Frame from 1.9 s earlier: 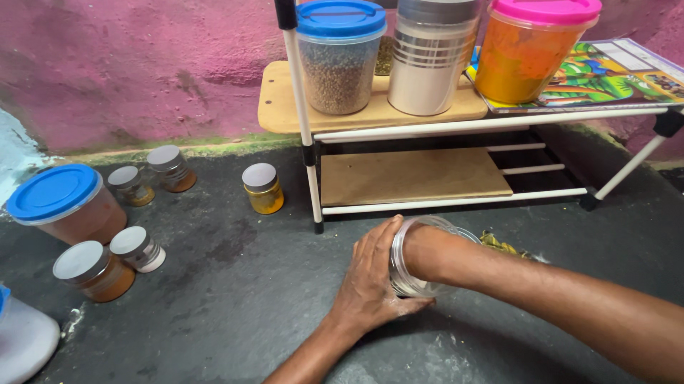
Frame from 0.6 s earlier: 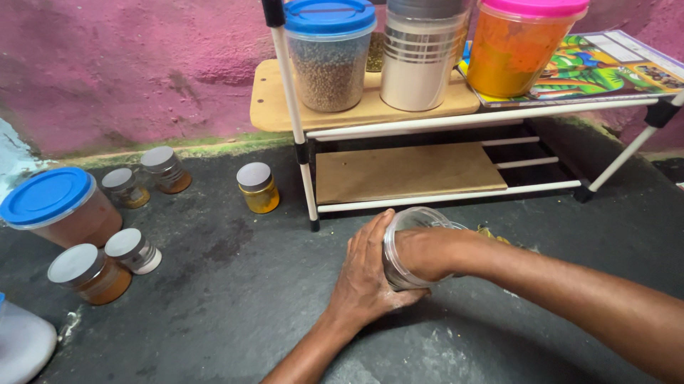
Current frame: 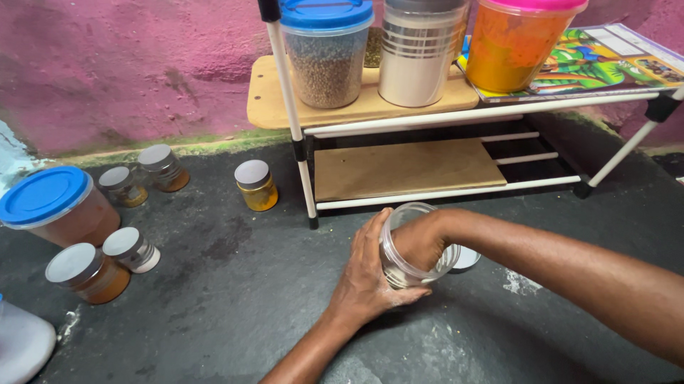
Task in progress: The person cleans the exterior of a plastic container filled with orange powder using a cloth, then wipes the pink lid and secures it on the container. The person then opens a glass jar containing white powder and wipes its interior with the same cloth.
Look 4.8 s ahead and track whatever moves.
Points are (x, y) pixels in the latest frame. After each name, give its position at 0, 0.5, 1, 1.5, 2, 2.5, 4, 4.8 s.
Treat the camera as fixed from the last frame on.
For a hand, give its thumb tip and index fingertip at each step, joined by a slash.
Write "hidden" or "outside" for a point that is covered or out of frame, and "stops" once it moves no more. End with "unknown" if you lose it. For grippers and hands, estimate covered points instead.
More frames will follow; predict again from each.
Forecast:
right hand: (418, 283)/(389, 278) (416, 263)/(394, 249) (394, 239)/(389, 241) (405, 210)/(392, 216) (419, 204)/(397, 202) (419, 196)/(403, 193) (419, 286)/(389, 282) (416, 263)/(400, 252)

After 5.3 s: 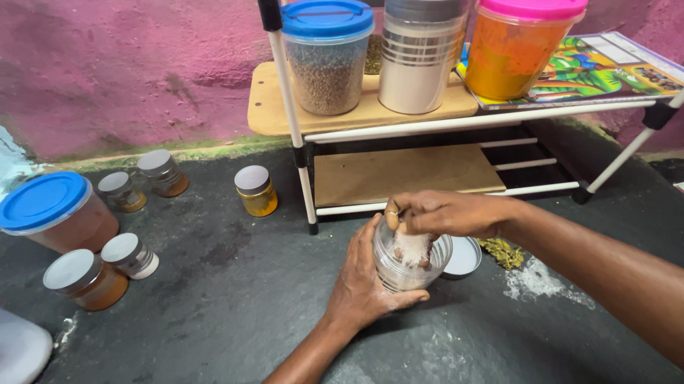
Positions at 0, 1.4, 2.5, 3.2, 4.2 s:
left hand: (425, 299)/(375, 215) (424, 301)/(374, 217) (421, 305)/(380, 214) (404, 287)/(381, 211) (392, 280)/(392, 222)
right hand: (402, 234)/(395, 232) (411, 216)/(411, 210) (422, 224)/(422, 205) (454, 232)/(437, 225) (418, 276)/(439, 218)

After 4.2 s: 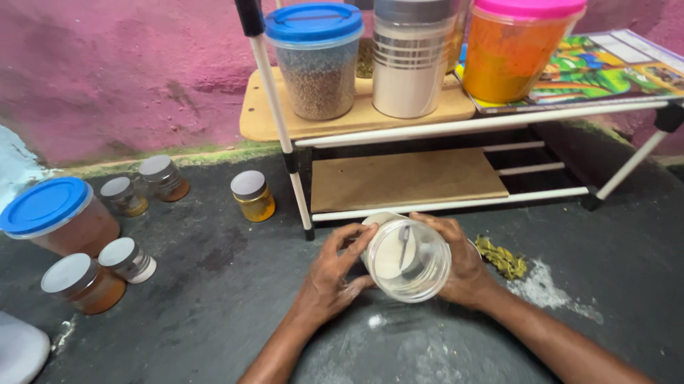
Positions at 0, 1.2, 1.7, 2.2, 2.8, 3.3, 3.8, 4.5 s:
left hand: (378, 286)/(375, 227) (382, 290)/(375, 226) (381, 289)/(368, 217) (377, 286)/(373, 228) (374, 273)/(376, 225) stops
right hand: (407, 282)/(425, 223) (411, 283)/(438, 228) (413, 283)/(434, 233) (414, 284)/(432, 228) (420, 283)/(437, 223) stops

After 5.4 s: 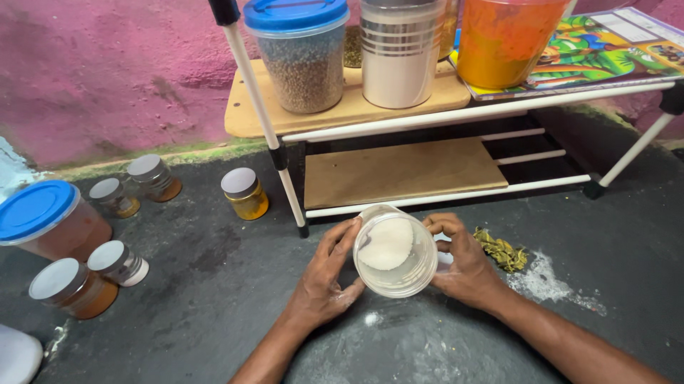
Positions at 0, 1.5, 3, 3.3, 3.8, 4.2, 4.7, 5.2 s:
clear jar of white powder: (393, 251) (386, 254) (387, 260) (391, 264) (387, 258) (388, 259) (388, 262) (382, 260)
yellow-green patterned cloth: (500, 250) hidden (414, 208) (351, 231) (399, 256) (398, 293) (406, 206) (414, 242)
left hand: (367, 282)/(359, 221) (387, 291)/(339, 212) (403, 300)/(345, 212) (397, 300)/(354, 222) (395, 292)/(340, 208) (397, 298)/(342, 210) (396, 301)/(346, 210) (391, 294)/(347, 212)
right hand: (410, 273)/(429, 227) (439, 247)/(433, 216) (413, 208)/(402, 198) (354, 231)/(342, 228) (398, 304)/(396, 295) (421, 282)/(416, 281) (406, 206)/(403, 199) (407, 268)/(408, 267)

